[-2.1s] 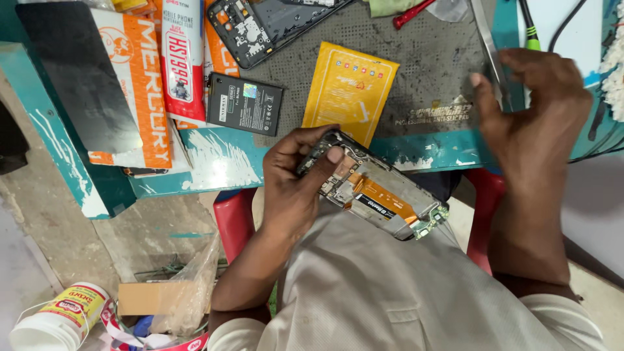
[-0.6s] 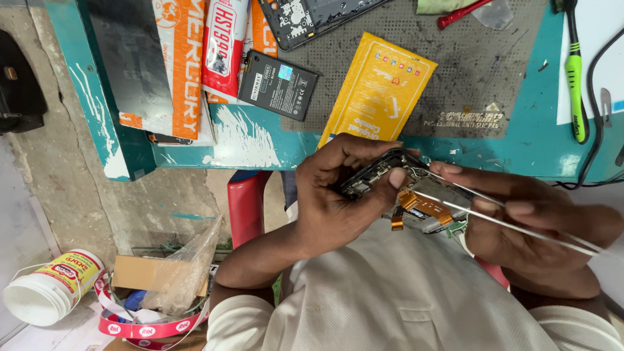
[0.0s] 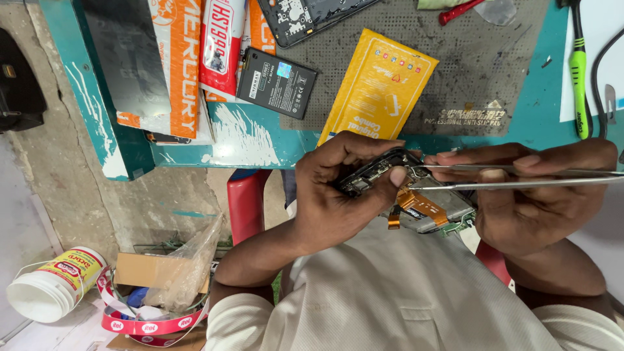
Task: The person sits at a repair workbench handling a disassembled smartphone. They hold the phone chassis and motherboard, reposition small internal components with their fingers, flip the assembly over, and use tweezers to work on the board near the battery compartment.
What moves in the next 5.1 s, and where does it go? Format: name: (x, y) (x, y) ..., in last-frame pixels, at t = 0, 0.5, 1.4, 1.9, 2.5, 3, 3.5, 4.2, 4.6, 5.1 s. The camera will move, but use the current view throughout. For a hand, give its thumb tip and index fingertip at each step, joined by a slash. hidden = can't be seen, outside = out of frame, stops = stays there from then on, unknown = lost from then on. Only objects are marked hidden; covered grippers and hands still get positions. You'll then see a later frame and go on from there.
long metal tweezers: (527, 178) (521, 213) (520, 191) (525, 164) (516, 205) (554, 180) (526, 45) (529, 63) stops
left hand: (399, 174)/(391, 151) (398, 169)/(390, 148) (400, 170)/(391, 154) (401, 172)/(392, 154) (401, 162)/(393, 145) (401, 158)/(395, 132) (396, 154)/(399, 131) (411, 168)/(412, 141) (411, 170)/(417, 137) (411, 169)/(413, 142)
right hand: (491, 163)/(525, 156) (475, 188)/(519, 184) (490, 180)/(522, 164) (497, 155)/(527, 145) (476, 186)/(514, 183) (505, 172)/(543, 154) (553, 90)/(541, 70) (428, 165)/(435, 141) (429, 169)/(436, 151) (433, 173)/(436, 150)

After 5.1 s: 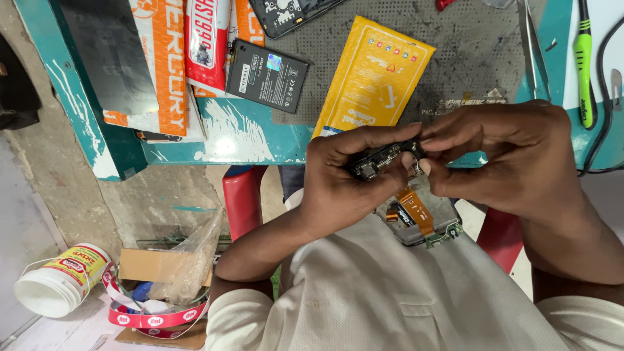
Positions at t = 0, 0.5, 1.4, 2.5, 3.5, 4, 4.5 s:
disassembled smartphone chassis with orange flex cable: (407, 192) (410, 190) (411, 190) (419, 201) (415, 197) (411, 191) (407, 189)
left hand: (408, 162)/(411, 134) (405, 154)/(404, 127) (408, 165)/(404, 134) (407, 175)/(396, 144) (404, 174)/(391, 143) (404, 173)/(388, 142) (400, 178)/(383, 150)
right hand: (431, 166)/(434, 142) (433, 171)/(434, 139) (431, 167)/(441, 147) (434, 174)/(436, 152) (428, 175)/(426, 152) (423, 168)/(422, 145) (421, 179)/(418, 155)

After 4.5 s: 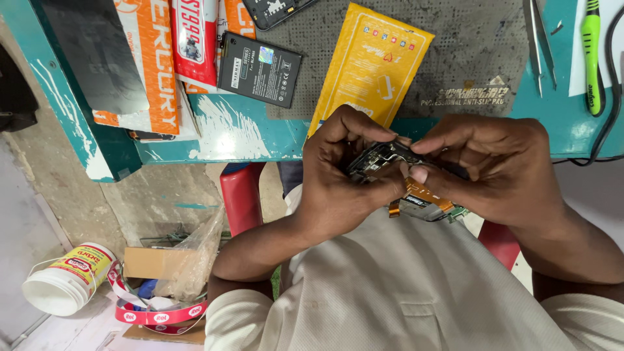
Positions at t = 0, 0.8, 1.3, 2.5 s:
right hand: (422, 172)/(418, 147) (423, 170)/(422, 149) (424, 171)/(421, 150) (420, 159)/(418, 138)

